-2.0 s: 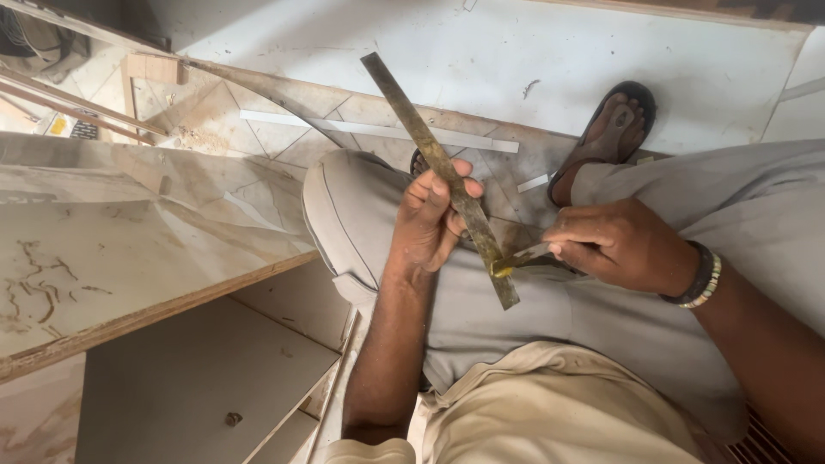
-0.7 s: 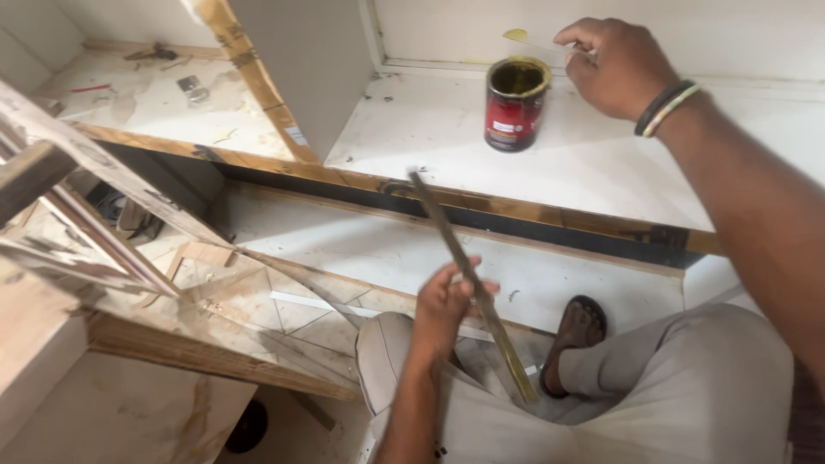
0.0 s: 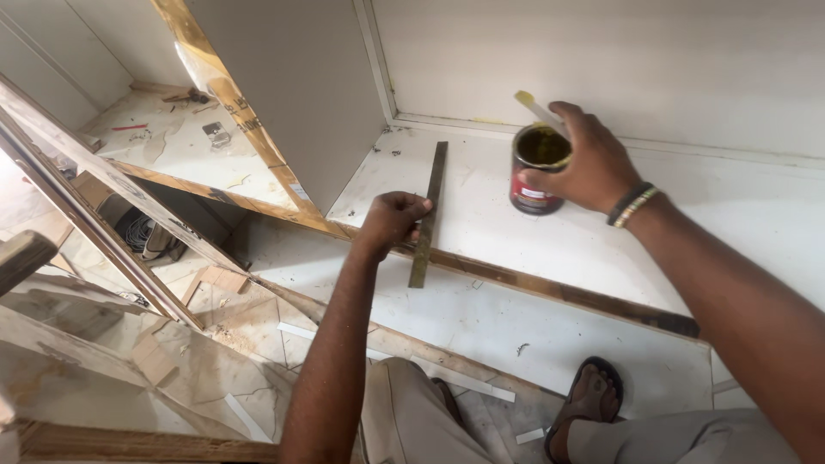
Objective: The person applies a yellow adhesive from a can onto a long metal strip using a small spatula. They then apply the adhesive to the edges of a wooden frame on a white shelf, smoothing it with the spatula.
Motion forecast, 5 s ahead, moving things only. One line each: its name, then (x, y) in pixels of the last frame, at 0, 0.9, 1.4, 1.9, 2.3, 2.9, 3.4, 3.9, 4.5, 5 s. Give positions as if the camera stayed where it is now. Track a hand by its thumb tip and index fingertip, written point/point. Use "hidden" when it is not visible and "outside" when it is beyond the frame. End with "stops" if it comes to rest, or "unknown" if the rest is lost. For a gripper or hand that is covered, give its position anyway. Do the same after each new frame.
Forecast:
long dark metal strip: (429, 214) (407, 175) stops
red adhesive can: (539, 170) (664, 199) (772, 176) (744, 201) (737, 202) (740, 203) (745, 206) (742, 199) (734, 198) (735, 197)
small flat spatula: (544, 115) (719, 120) outside hidden hidden hidden hidden hidden hidden hidden
left hand: (429, 202)/(426, 209) (626, 256)/(604, 161) (798, 222)/(763, 141) (778, 240)/(747, 176) (771, 240)/(741, 182) (775, 241)/(747, 183) (777, 243)/(750, 183) (774, 237)/(749, 179) (766, 236)/(741, 179) (760, 236)/(737, 174)
right hand: (524, 182)/(557, 107) (656, 224)/(697, 134) outside outside outside outside outside outside outside outside

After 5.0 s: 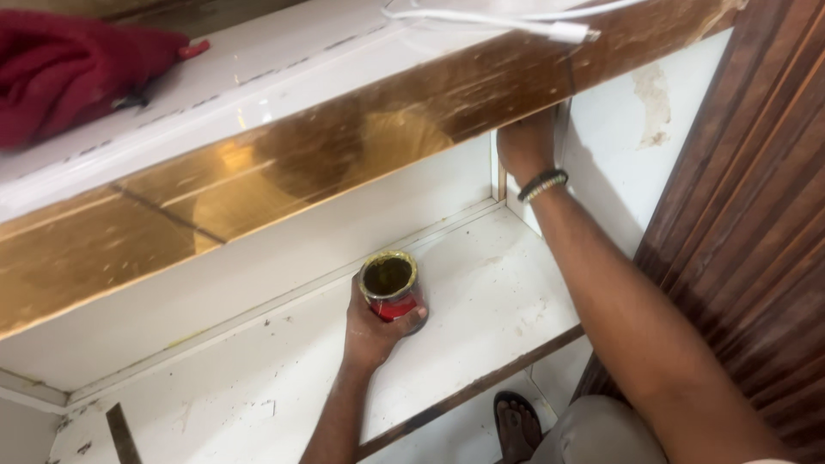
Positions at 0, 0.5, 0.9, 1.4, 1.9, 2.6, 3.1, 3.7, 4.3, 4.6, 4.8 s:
red adhesive can: (393, 289) (390, 292) (391, 291) (382, 293) (374, 294) (384, 289) (381, 284) (368, 290) stops
small flat spatula: hidden hidden hidden (419, 274) (383, 283) (399, 278) (448, 261) (502, 131) (495, 133) stops
left hand: (426, 311)/(384, 268) (421, 317)/(381, 269) (424, 315)/(379, 265) (411, 320)/(357, 267) (411, 314)/(348, 270) (413, 316)/(350, 269) (415, 308)/(350, 266) (404, 308)/(349, 270) stops
right hand: (504, 89)/(504, 100) (488, 74)/(489, 83) (498, 100)/(498, 101) (443, 268)/(437, 257) (391, 281)/(387, 279) (416, 270)/(408, 265) (460, 262)/(450, 256) (489, 126)/(493, 107) (465, 113)/(467, 113) (479, 117)/(482, 109) (486, 143)/(491, 116)

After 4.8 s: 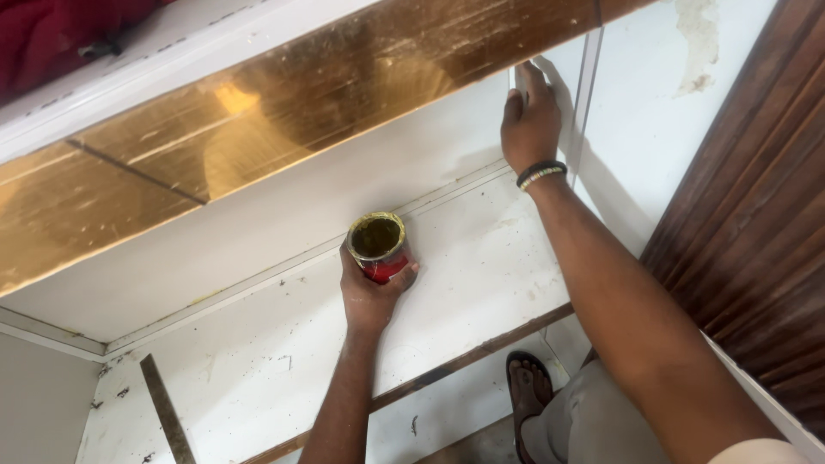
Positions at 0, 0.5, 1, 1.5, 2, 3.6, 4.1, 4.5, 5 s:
red adhesive can: (380, 249) (386, 254) (386, 250) (386, 247) (388, 250) hidden (400, 264) (412, 267) (406, 260)
small flat spatula: (520, 81) (525, 79) (532, 78) hidden hidden hidden hidden (423, 268) (471, 242)
left hand: (417, 266)/(366, 231) (422, 274)/(368, 234) (421, 270)/(371, 232) (422, 270)/(374, 230) (422, 273)/(371, 230) (416, 274)/(356, 235) (440, 288)/(377, 234) (441, 296)/(382, 240) (439, 289)/(375, 239)
right hand: (515, 92)/(522, 60) (544, 39)/(542, 49) (535, 78)/(538, 52) (532, 33)/(535, 36) (550, 38)/(551, 43) (296, 299)/(293, 282) (421, 264)/(423, 261) (425, 261)/(420, 259) (490, 248)/(480, 239)

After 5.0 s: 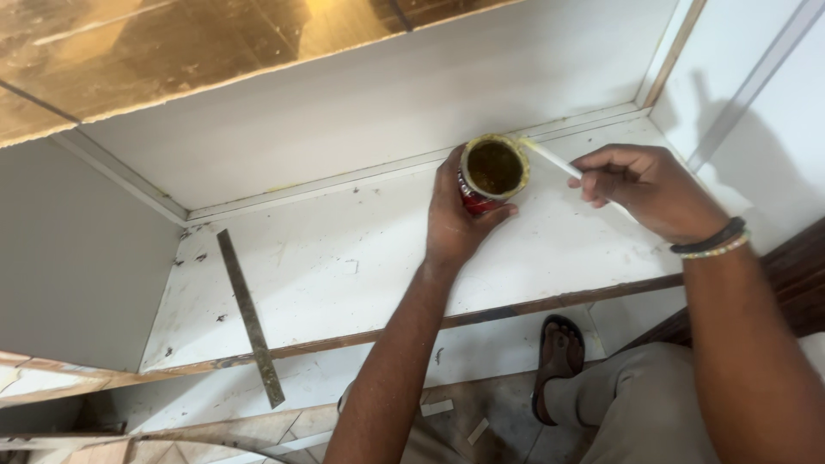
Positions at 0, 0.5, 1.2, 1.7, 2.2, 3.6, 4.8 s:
red adhesive can: (490, 175) (481, 177) (481, 173) (485, 174) (481, 173) (469, 176) (474, 170)
small flat spatula: (566, 168) (690, 5) (688, 17) (698, 1) outside hidden (593, 80)
right hand: (588, 176)/(577, 166) (675, 20)/outside (679, 43)/outside outside outside (485, 181)/(483, 178) (604, 109)/(604, 82)

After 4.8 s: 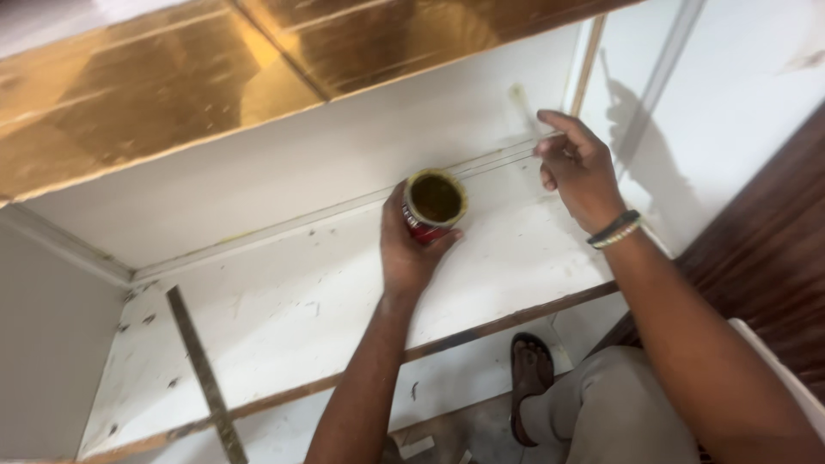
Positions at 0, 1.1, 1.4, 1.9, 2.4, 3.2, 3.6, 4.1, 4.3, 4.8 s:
small flat spatula: (530, 121) (599, 81) (601, 71) (605, 53) (618, 50) (638, 46) (595, 69) (593, 87) (608, 40) (592, 48)
right hand: (543, 145)/(539, 122) (588, 107)/(595, 83) (622, 47)/(630, 9) (597, 88)/(607, 57) outside/(689, 4) (650, 59)/(657, 62) (584, 82)/(601, 55) (584, 106)/(590, 91) (594, 63)/(612, 29) (589, 63)/(598, 31)

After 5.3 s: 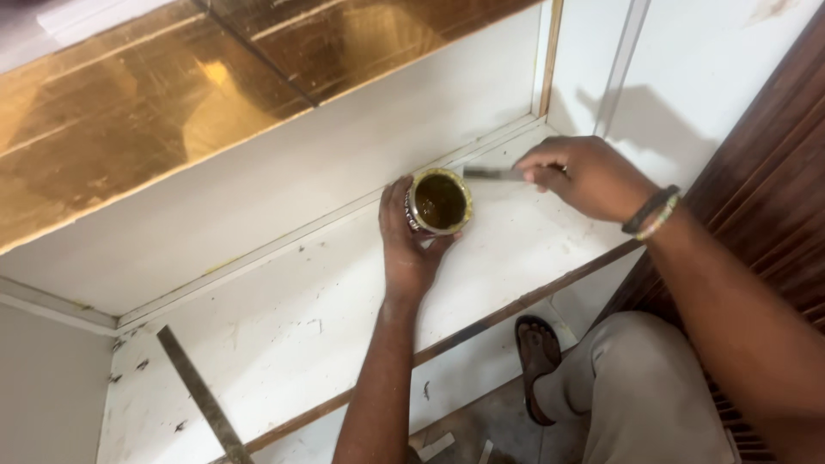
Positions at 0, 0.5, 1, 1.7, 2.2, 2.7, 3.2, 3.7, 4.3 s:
red adhesive can: (437, 205) (440, 214) (453, 217) (444, 213) stops
small flat spatula: (500, 174) (521, 190) (461, 229) (510, 174) (551, 45) (545, 58) (565, 52) (564, 50) (551, 89)
left hand: (460, 234)/(406, 180) (463, 238)/(422, 186) (472, 242)/(429, 188) (469, 241)/(415, 184) (468, 235)/(414, 184) (470, 233)/(414, 182) (472, 239)/(413, 185) (472, 245)/(419, 186) (471, 242)/(412, 187)
right hand: (529, 170)/(522, 167) (454, 223)/(454, 218) (471, 224)/(463, 220) (521, 189)/(510, 169) (533, 75)/(551, 42) (525, 78)/(543, 55) (570, 89)/(571, 55) (566, 67)/(566, 37) (535, 102)/(553, 80)

